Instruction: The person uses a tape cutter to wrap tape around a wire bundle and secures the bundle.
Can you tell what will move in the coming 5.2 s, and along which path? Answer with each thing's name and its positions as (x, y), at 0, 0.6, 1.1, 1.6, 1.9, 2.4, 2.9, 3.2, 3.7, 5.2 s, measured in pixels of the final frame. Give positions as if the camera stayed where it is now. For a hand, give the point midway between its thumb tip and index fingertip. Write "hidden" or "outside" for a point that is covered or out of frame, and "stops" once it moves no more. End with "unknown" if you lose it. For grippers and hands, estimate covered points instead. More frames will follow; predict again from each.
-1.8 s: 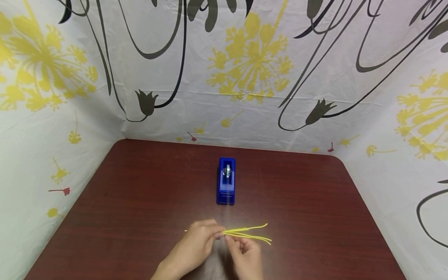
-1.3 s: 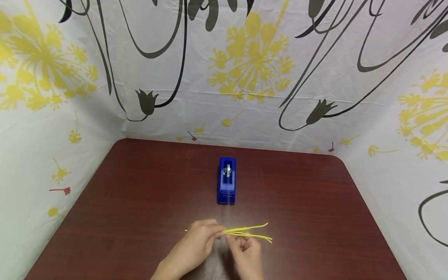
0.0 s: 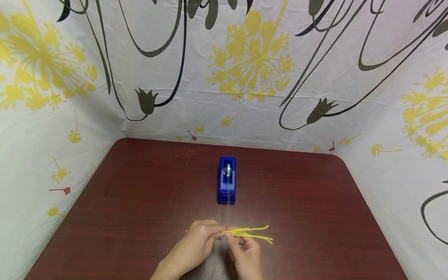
right hand: (230, 233) (227, 243) (224, 250) (236, 227) (236, 234) stops

